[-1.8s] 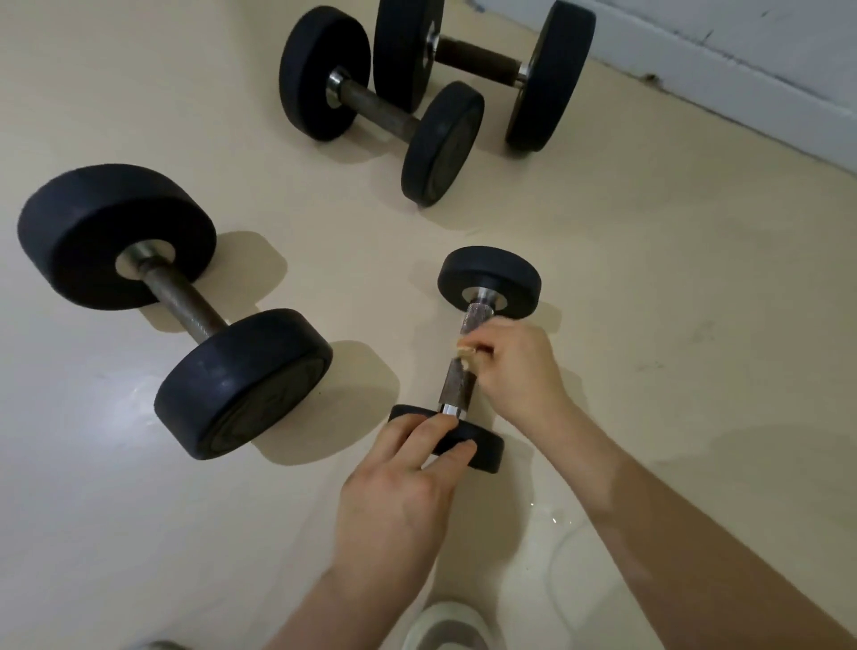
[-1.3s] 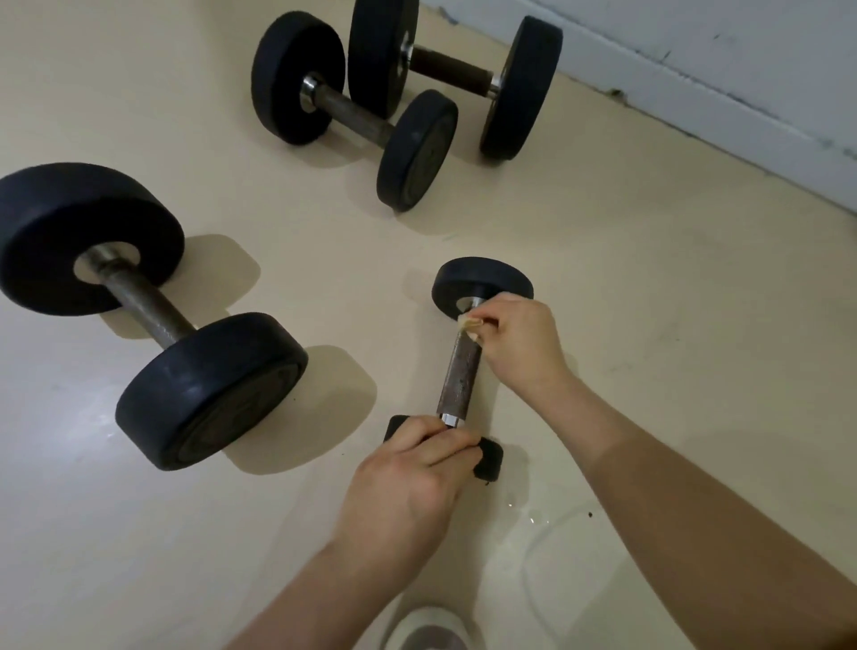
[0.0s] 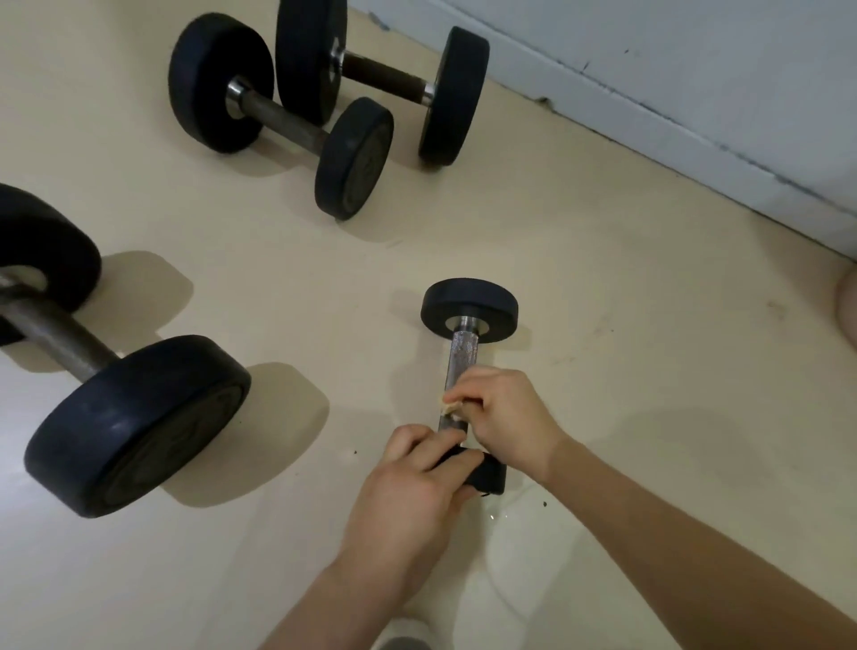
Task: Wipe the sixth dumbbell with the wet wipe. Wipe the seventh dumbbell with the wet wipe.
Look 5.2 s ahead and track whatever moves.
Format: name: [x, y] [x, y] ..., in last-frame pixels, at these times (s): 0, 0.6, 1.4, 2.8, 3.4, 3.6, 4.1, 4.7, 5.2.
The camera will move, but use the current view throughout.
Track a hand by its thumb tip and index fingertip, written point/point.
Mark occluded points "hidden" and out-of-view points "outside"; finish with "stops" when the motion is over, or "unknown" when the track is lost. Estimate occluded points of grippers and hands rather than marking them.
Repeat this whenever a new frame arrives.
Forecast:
stained wet wipe: [451, 407] [491, 411] [443, 402] [482, 477] [529, 441] [564, 360] [391, 128] outside [293, 53]
small black dumbbell: [461, 379] [495, 388] [495, 387] [528, 462] [534, 500] [532, 492] stops
left hand: [470, 486]/[480, 466] [468, 501]/[503, 467] [456, 435]/[450, 367] [473, 598]/[488, 526] [494, 518]/[507, 504] [530, 277]/[537, 318] [383, 38]/[369, 82] outside outside/[243, 46]
right hand: [459, 407]/[444, 404] [492, 408]/[478, 404] [455, 426]/[439, 405] [491, 487]/[476, 475] [529, 454]/[515, 434] [571, 354]/[549, 332] outside/[404, 9] outside [360, 20]/[337, 34]

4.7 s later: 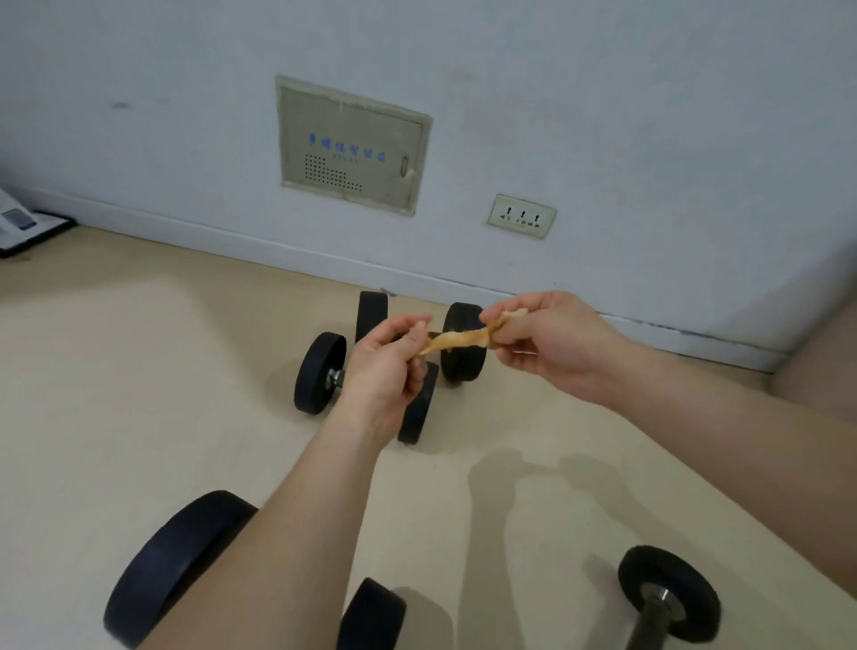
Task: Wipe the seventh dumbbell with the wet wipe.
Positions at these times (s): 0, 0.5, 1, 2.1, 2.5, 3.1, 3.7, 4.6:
stained wet wipe: [467, 338] [442, 385] [429, 400] [454, 388] [409, 440] [423, 474] [437, 472] [442, 459]
medium black dumbbell: [359, 385] [359, 385] [359, 385] [368, 427] [413, 476] [415, 469] [431, 461] [441, 456]
left hand: [427, 329]/[435, 319] [407, 368]/[423, 391] [427, 389]/[434, 389] [411, 466]/[411, 446] [439, 527]/[451, 502] [480, 542]/[469, 503] [494, 513]/[490, 487] [503, 502]/[498, 484]
right hand: [493, 341]/[480, 322] [468, 360]/[457, 368] [436, 402]/[427, 386] [456, 379]/[447, 373] [409, 441]/[396, 432] [424, 483]/[422, 478] [436, 482]/[435, 481] [440, 469]/[439, 467]

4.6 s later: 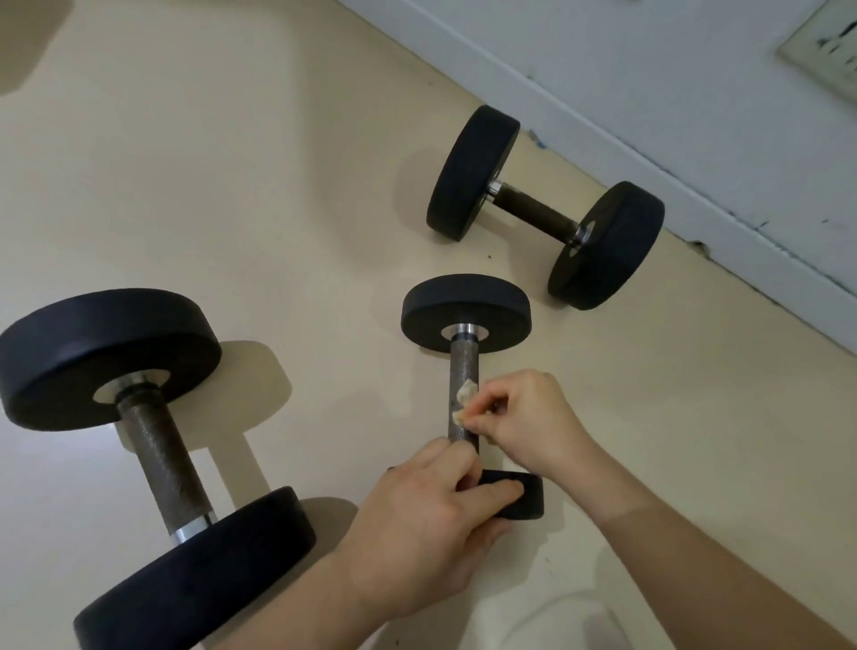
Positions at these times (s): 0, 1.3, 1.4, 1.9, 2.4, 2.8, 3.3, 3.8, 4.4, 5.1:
stained wet wipe: [465, 399] [502, 372] [508, 385] [519, 384] [520, 467] [556, 420] [574, 477] [580, 505] hidden hidden
medium black dumbbell: [463, 395] [492, 407] [496, 413] [520, 436] [557, 457] [569, 474] [599, 496] [616, 509] [654, 524] [646, 578]
left hand: [505, 523]/[515, 490] [500, 481]/[431, 385] [515, 498]/[445, 400] [507, 566]/[467, 489] [531, 578]/[536, 548] [545, 579]/[555, 540] [537, 576]/[573, 525] [496, 558]/[541, 539] [570, 555]/[579, 468] outside/[563, 524]
right hand: [455, 409]/[455, 407] [501, 380]/[499, 379] [506, 388]/[503, 391] [524, 386]/[519, 388] [527, 464]/[518, 460] [569, 421]/[558, 422] [582, 474]/[572, 469] [587, 501]/[574, 500] [584, 521]/[570, 507] [659, 541]/[643, 538]

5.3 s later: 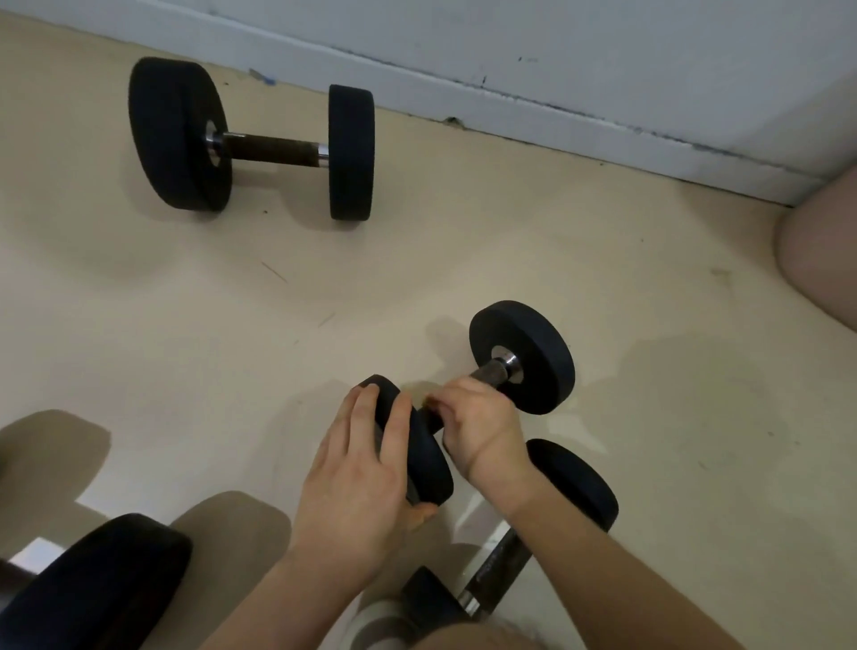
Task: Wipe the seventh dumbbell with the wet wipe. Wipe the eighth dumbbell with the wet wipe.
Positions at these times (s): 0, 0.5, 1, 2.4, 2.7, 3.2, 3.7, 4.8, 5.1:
stained wet wipe: hidden hidden hidden [394, 360] [396, 334] [402, 264] [131, 129] [287, 171] [274, 177]
medium black dumbbell: [462, 397] [462, 419] [474, 433] [428, 341] [424, 333] [404, 349] stops
left hand: [431, 524]/[393, 405] [452, 486]/[408, 403] [475, 522]/[433, 426] [408, 383]/[372, 317] [402, 383]/[362, 299] [337, 206]/[357, 226] [96, 138]/[113, 145] [158, 187]/[148, 86] [174, 142]/[135, 74]
right hand: [446, 417]/[435, 416] [488, 396]/[475, 393] [506, 425]/[490, 419] [400, 356]/[390, 347] [412, 340]/[403, 336] [409, 268]/[387, 249] [174, 93]/[161, 87] [295, 167]/[283, 154] [339, 155]/[390, 174]

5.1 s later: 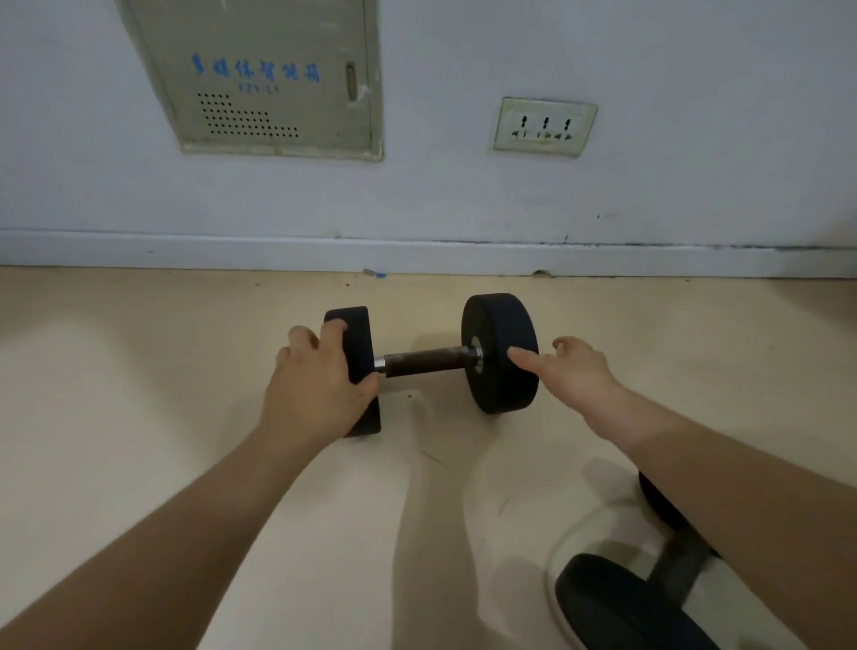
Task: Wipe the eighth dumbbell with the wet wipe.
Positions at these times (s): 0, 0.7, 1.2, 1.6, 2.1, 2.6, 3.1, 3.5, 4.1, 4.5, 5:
stained wet wipe: [470, 385] [435, 400] [412, 409] hidden hidden hidden hidden [392, 392] [389, 375] hidden hidden
large black dumbbell with rusty handle: [426, 360] [443, 415] [446, 410] [452, 423] [462, 423] [452, 416] [441, 403] [433, 388] [425, 375] [423, 373] [405, 338]
left hand: [376, 370]/[341, 320] [407, 465]/[397, 396] [410, 458]/[379, 373] [394, 560]/[380, 467] [427, 476]/[415, 394] [418, 485]/[391, 389] [402, 479]/[370, 362] [394, 384]/[352, 336] [388, 365]/[346, 324] [385, 375]/[340, 318] [363, 339]/[353, 316]
right hand: [514, 348]/[549, 350] [526, 434]/[550, 408] [417, 398]/[407, 405] [423, 417]/[414, 416] [416, 454]/[407, 439] [427, 430]/[422, 413] [447, 409]/[442, 397] [401, 424]/[396, 414] [390, 397]/[380, 384] [423, 376]/[407, 357] [378, 375]/[370, 357]

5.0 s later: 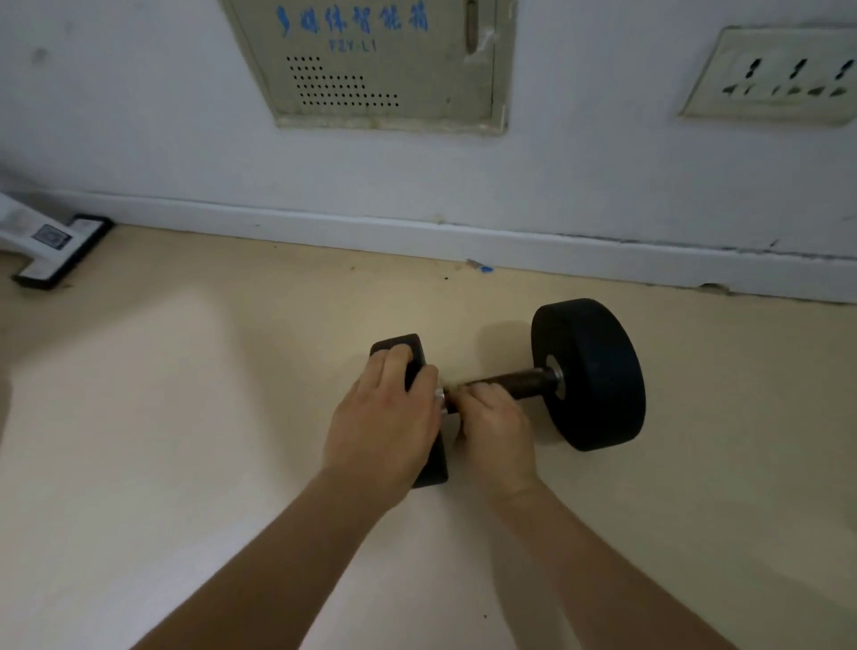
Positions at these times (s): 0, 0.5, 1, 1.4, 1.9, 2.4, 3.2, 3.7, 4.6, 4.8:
stained wet wipe: hidden hidden hidden [438, 349] [459, 323] [444, 323] [454, 286] [460, 287] hidden hidden
large black dumbbell with rusty handle: [498, 389] [482, 360] [481, 347] [478, 345] [466, 324] [446, 322] [464, 296] [457, 276] stops
left hand: [441, 408]/[433, 371] [443, 423]/[411, 301] [441, 402]/[409, 290] [431, 436]/[409, 327] [429, 381]/[401, 280] [406, 373]/[396, 279] [394, 330]/[386, 244] [406, 298]/[378, 238] [409, 301]/[378, 238] [409, 306]/[376, 240]
right hand: [459, 428]/[452, 406] [485, 378]/[481, 354] [497, 356]/[494, 335] [446, 376]/[437, 363] [462, 352]/[454, 339] [454, 342]/[444, 325] [454, 316]/[444, 303] [461, 305]/[457, 276] [475, 273]/[473, 271] [483, 290]/[484, 291]

